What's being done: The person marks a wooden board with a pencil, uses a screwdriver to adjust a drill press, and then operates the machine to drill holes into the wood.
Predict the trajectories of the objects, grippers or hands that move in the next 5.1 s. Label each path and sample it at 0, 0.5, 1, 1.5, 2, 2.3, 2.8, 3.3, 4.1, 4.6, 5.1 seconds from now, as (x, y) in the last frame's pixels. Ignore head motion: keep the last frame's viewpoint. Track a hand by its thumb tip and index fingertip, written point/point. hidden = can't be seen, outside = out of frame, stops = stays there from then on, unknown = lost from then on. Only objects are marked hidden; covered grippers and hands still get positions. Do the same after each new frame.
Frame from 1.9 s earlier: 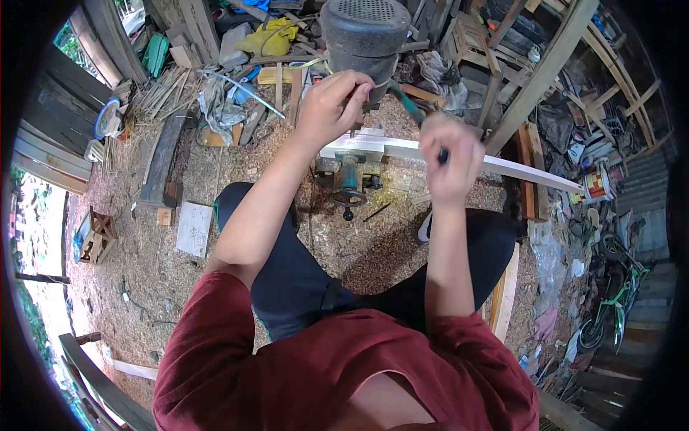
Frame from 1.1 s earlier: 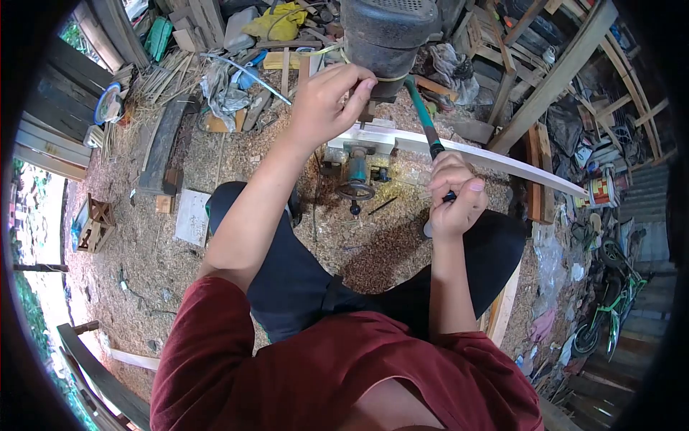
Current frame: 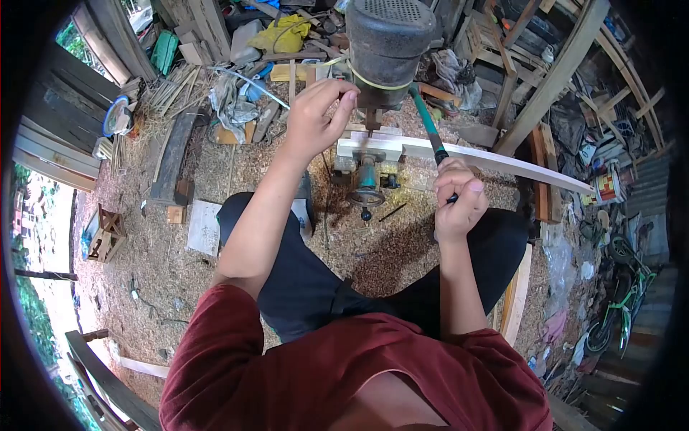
green drill press lever with black grip: (433, 135) (430, 136) (424, 130) (423, 136) (421, 140) (422, 142) (422, 153) (421, 148) (425, 146) (437, 120) (452, 57)
left hand: (352, 92)/(355, 91) (383, 138)/(392, 121) (400, 150)/(411, 113) (403, 157)/(418, 124) (402, 162)/(419, 129) (401, 157)/(418, 126) (400, 166)/(420, 138) (400, 164)/(417, 135) (378, 92)/(389, 74) (386, 85)/(388, 46) (387, 74)/(385, 31)
right hand: (482, 185)/(439, 184) (429, 167)/(427, 170) (416, 160)/(432, 169) (416, 162)/(429, 174) (414, 165)/(425, 176) (414, 168)/(424, 179) (411, 181)/(420, 193) (412, 171)/(421, 184) (459, 216)/(431, 215) (485, 175)/(455, 171) (502, 0)/(477, 25)

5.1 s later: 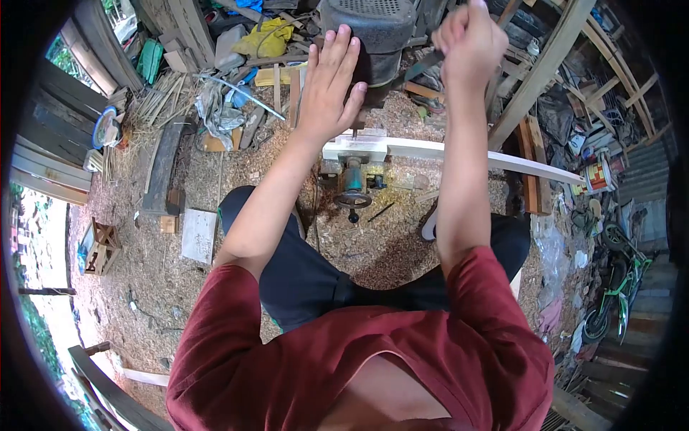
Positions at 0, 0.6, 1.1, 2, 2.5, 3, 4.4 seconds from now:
green drill press lever with black grip: (428, 61) (426, 53) (437, 48) (437, 48) (437, 48) (437, 48) (415, 136)
right hand: (477, 2)/(452, 29) outside/(453, 14) (380, 181)/(378, 183) (380, 192)/(365, 199) (383, 192)/(370, 202) (440, 110)/(426, 111) (441, 173)/(410, 177)

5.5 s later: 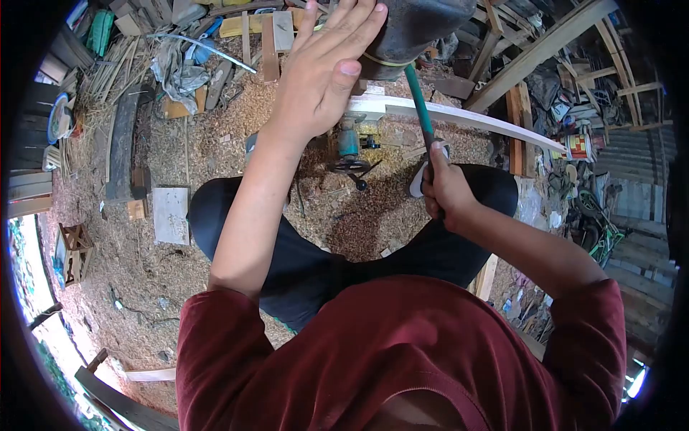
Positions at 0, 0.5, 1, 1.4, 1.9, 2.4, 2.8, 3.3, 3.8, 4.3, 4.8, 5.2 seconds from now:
green drill press lever with black grip: (426, 127) (424, 129) (446, 141) (513, 58) (508, 37) (508, 37) (508, 37) (508, 37) (561, 47) (508, 86) (467, 117) (448, 125)
metal handwheel with black crank knob: (351, 171) (351, 171) (351, 171) (351, 171) (351, 171) (351, 172) (355, 171) (365, 176) stops
left hand: (367, 60)/(381, 7) (386, 102)/(408, 35) (415, 99)/(409, 29) (415, 92)/(424, 30) (405, 98)/(417, 26) (387, 117)/(402, 65) (390, 108)/(401, 68) (423, 92)/(420, 83) (453, 81)/(467, 69) (446, 96)/(486, 88) (424, 150)/(469, 124) (410, 148)/(464, 118)
right hand: (434, 144)/(432, 181) (425, 149)/(422, 174) (454, 186)/(438, 193) outside/(542, 9) (406, 133)/(395, 128) (376, 163)/(362, 173) (373, 164)/(363, 173) (392, 142)/(378, 155) (603, 16)/outside (571, 141)/(556, 108) (482, 174)/(485, 148) (447, 154)/(447, 154)

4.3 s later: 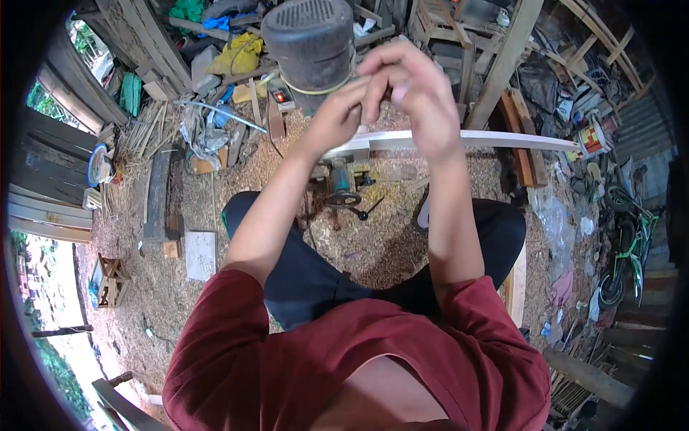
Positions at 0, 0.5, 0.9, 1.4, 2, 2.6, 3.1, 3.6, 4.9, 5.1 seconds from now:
green drill press lever with black grip: (369, 78) (371, 121) (376, 136) (372, 136) (375, 145) (373, 115) (377, 29) stops
left hand: (358, 112)/(386, 91) (368, 165)/(394, 129) (355, 166)/(383, 125) (351, 168)/(378, 137) (346, 175)/(378, 150) (291, 103)/(306, 86) (299, 105)/(316, 66) (271, 115)/(288, 76) (245, 116)/(263, 86) (280, 108)/(293, 95)
right hand: (396, 83)/(367, 67) (392, 164)/(393, 141) (371, 160)/(378, 161) (390, 160)/(377, 180) (386, 166)/(374, 185) (403, 132)/(388, 158) (414, 45)/(396, 36) (369, 195)/(356, 205) (366, 201)/(363, 207) (379, 189)/(377, 197)

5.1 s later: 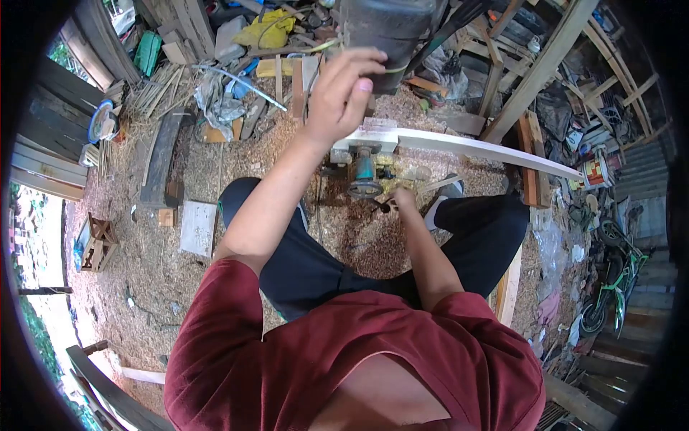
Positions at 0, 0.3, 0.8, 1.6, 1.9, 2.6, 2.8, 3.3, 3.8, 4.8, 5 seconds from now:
green drill press lever with black grip: (444, 32) (444, 32) (444, 32) (436, 99) (437, 93) (433, 110) (426, 136) (433, 140) (436, 142) (428, 157) (423, 164)
left hand: (368, 78)/(378, 70) (415, 90)/(419, 83) (438, 96)/(446, 73) (430, 154)/(420, 106) (427, 153)/(416, 105) (417, 151)/(422, 104) (412, 152)/(430, 110) (397, 148)/(426, 112) (390, 140)/(424, 110) (384, 149)/(415, 130) (391, 156)/(411, 136)
right hand: (397, 184)/(393, 192) (461, 90)/(449, 88) outside (493, 101)/(474, 141) (490, 76)/(475, 122) (483, 130)/(458, 159) (466, 182)/(438, 195) (436, 163)/(434, 158) (441, 139)/(430, 162) (423, 172)/(416, 186) (422, 181)/(412, 198)

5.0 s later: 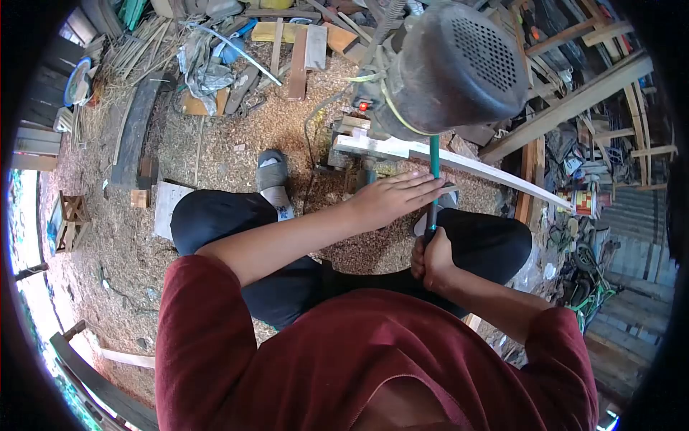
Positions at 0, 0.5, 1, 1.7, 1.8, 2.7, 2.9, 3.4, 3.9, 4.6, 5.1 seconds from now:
green drill press lever with black grip: (434, 194) (434, 201) (433, 206) (421, 199) (419, 201) (406, 174) (411, 183) (412, 156) (411, 154) (427, 201) (433, 213)
left hand: (413, 205)/(442, 189) (429, 202)/(454, 193) (477, 180)/(477, 177) (456, 186)/(466, 185) (455, 186)/(466, 185) (440, 187)/(448, 184) (439, 186)/(447, 184) (439, 182)/(450, 180) (434, 186)/(445, 183) (381, 216)/(389, 207) (357, 201)/(362, 195)
right hand: (435, 226)/(422, 248) (435, 226)/(425, 246) (437, 224)/(422, 243) (421, 222)/(409, 238) (421, 220)/(407, 237) (406, 208)/(389, 215) (412, 215)/(391, 223) (410, 208)/(392, 220) (408, 208)/(391, 218) (411, 231)/(406, 239) (431, 239)/(416, 231)

